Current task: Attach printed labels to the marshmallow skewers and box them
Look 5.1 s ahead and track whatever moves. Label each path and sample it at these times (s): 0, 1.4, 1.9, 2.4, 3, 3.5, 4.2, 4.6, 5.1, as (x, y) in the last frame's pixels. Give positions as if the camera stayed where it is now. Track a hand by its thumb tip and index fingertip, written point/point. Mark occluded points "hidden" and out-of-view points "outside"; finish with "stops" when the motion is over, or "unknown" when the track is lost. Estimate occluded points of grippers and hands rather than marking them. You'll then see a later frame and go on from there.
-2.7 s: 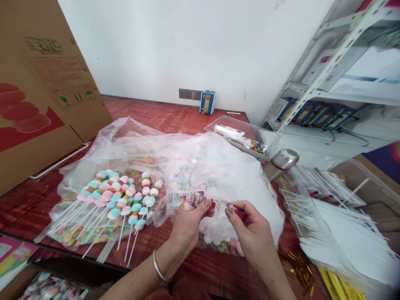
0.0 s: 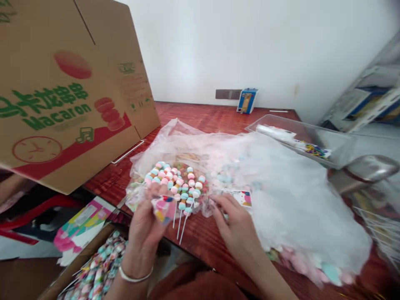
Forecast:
pink and white marshmallow skewer: hidden hidden hidden (249, 232) (252, 228) (248, 227) (242, 222) (247, 221) (242, 218)
clear printed label sleeve: (162, 206) (185, 190) (201, 199) (206, 200) (223, 194) (232, 196) (231, 188) (234, 188) (231, 193)
left hand: (162, 196)/(155, 198) (182, 185)/(177, 190) (209, 191)/(204, 197) (217, 193)/(209, 199) (232, 191)/(229, 193) (242, 192)/(238, 195) (233, 189)/(238, 197) (236, 191)/(245, 202) (226, 186)/(238, 198)

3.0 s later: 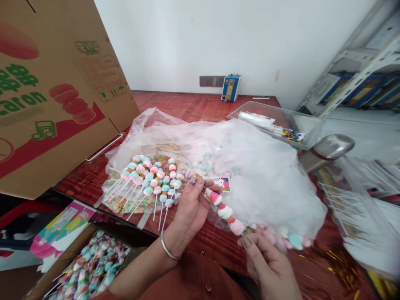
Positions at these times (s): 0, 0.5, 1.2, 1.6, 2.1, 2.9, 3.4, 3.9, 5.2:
pink and white marshmallow skewer: (225, 212) (223, 211) (218, 206) (222, 205) (218, 203) (222, 199) (224, 204) stops
clear printed label sleeve: (198, 182) (207, 183) (208, 175) (209, 175) (206, 180) (212, 173) (210, 176) (211, 177) (213, 180)
left hand: (206, 178)/(205, 180) (215, 178)/(213, 181) (209, 176)/(214, 184) (211, 177)/(220, 187) (202, 174)/(214, 184) (217, 178)/(223, 186) (216, 175)/(222, 180) (212, 175)/(223, 185) (218, 178)/(223, 183)
right hand: (244, 238)/(240, 250) (236, 242)/(233, 245) (230, 238)/(227, 231) (240, 225)/(232, 236) (233, 233)/(228, 223) (236, 227)/(226, 232) (244, 229)/(231, 239) (237, 231)/(229, 238) (241, 229)/(234, 236)

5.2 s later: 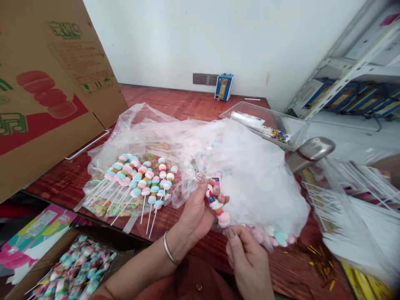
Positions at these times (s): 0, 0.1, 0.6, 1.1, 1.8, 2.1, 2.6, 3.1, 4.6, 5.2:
pink and white marshmallow skewer: (216, 204) (217, 205) (212, 202) (218, 186) (224, 176) (222, 181) (224, 180) (228, 180) (222, 182) (223, 183)
clear printed label sleeve: (204, 181) (205, 182) (199, 175) (205, 163) (217, 155) (210, 158) (213, 160) (218, 157) (215, 168) (221, 177)
left hand: (209, 180)/(214, 184) (208, 180)/(214, 185) (207, 179)/(213, 183) (214, 168)/(221, 174) (219, 163)/(232, 172) (215, 152)/(221, 154) (216, 158)/(225, 166) (220, 160)/(234, 166) (220, 159)/(226, 168) (228, 165)/(229, 173)
right hand: (230, 231)/(224, 238) (231, 227)/(225, 240) (225, 228)/(215, 243) (235, 215)/(219, 218) (234, 205)/(226, 195) (234, 205)/(218, 207) (235, 204)/(226, 208) (238, 205)/(230, 213) (236, 213)/(231, 208) (235, 207)/(227, 211)

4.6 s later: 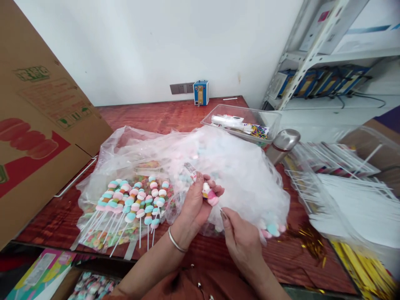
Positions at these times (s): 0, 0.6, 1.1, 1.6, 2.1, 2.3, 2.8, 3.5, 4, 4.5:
pink and white marshmallow skewer: (207, 191) (208, 191) (209, 176) (203, 182) (211, 174) (209, 178) (206, 183) (204, 182) (204, 186) (211, 187)
clear printed label sleeve: (198, 179) (204, 186) (208, 172) (203, 180) (211, 174) (209, 178) (206, 183) (204, 182) (203, 184) (210, 184)
left hand: (201, 170)/(208, 177) (208, 175)/(212, 180) (207, 177)/(216, 176) (214, 177)/(215, 179) (224, 193)/(230, 197) (226, 199)/(231, 210) (220, 204)/(218, 213) (223, 204)/(222, 205) (224, 208)/(223, 210) (222, 209)/(226, 207)
right hand: (224, 217)/(221, 212) (223, 212)/(217, 216) (224, 207)/(218, 216) (218, 212)/(217, 223) unknown

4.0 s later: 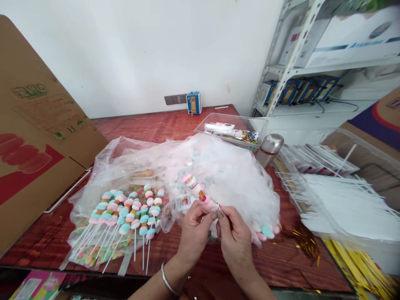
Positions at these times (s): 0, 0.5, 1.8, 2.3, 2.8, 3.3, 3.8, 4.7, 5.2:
pink and white marshmallow skewer: (198, 191) (203, 191) (248, 245) (252, 248) (254, 239) (255, 236) (252, 230) (256, 227) (251, 221)
clear printed label sleeve: (196, 189) (203, 189) (250, 243) (255, 249) (256, 238) (257, 235) (255, 230) (258, 225) (252, 218)
gold twist tie: hidden hidden hidden hidden hidden (240, 242) (249, 247) (248, 245) (241, 238)
left hand: (217, 212)/(216, 213) (214, 212)/(219, 211) (238, 253)/(237, 260) (230, 244)/(235, 249) (238, 251)/(248, 255) (232, 242)/(238, 238) (228, 235)/(234, 234) (232, 237)/(241, 236) (244, 241)/(239, 242)
right hand: (221, 212)/(214, 216) (211, 213)/(211, 224) (309, 277)/(311, 279) (308, 259)/(302, 261) (262, 252)/(261, 260) (245, 251)/(241, 245) (271, 260)/(270, 274) (255, 250)/(249, 260) (246, 241)/(244, 240)

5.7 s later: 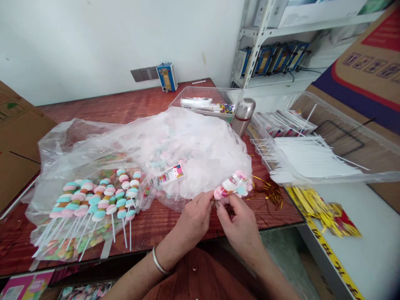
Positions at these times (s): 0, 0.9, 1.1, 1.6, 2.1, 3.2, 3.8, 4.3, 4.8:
pink and white marshmallow skewer: (229, 185) (213, 175) (218, 178) (222, 183) (215, 177) (215, 277) (95, 232) hidden hidden
clear printed label sleeve: (231, 183) (214, 173) (220, 174) (224, 180) (216, 175) (214, 281) (94, 237) hidden hidden
gold twist tie: (216, 200) (209, 195) (212, 195) (213, 199) (210, 198) hidden hidden hidden hidden
left hand: (212, 204)/(221, 197) (209, 193)/(216, 193) (212, 197)/(219, 203) (212, 203)/(215, 200) (208, 199)/(215, 202) unknown
right hand: (219, 202)/(220, 210) (212, 201)/(214, 199) (215, 198)/(216, 199) (219, 197)/(216, 202) (209, 203)/(209, 198) (221, 234)/(223, 245) (178, 197)/(177, 189) (178, 167)/(177, 171) (189, 159)/(191, 168)

